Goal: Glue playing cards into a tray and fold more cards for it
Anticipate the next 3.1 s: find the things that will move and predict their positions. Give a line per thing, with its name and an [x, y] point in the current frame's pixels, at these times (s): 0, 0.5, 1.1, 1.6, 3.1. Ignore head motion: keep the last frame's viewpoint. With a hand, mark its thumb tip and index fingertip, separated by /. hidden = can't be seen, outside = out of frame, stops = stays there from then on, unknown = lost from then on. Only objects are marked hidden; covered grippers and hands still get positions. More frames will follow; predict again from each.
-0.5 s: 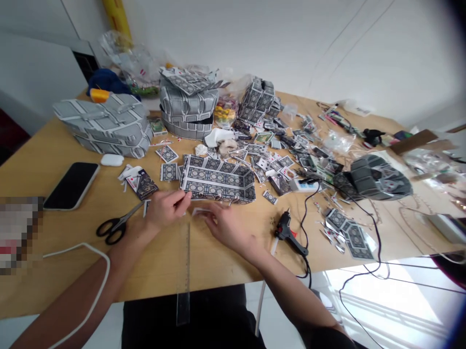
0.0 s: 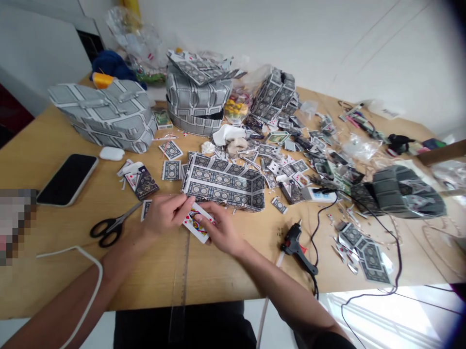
left hand: [192, 199]/[180, 215] [198, 201]/[191, 212] [199, 213]/[195, 218] [206, 231]/[198, 230] [198, 216]/[184, 223]
right hand: [194, 218]/[194, 212] [192, 247]/[197, 231] [203, 238]/[198, 225] [209, 230]/[201, 227] [199, 239]/[198, 217]

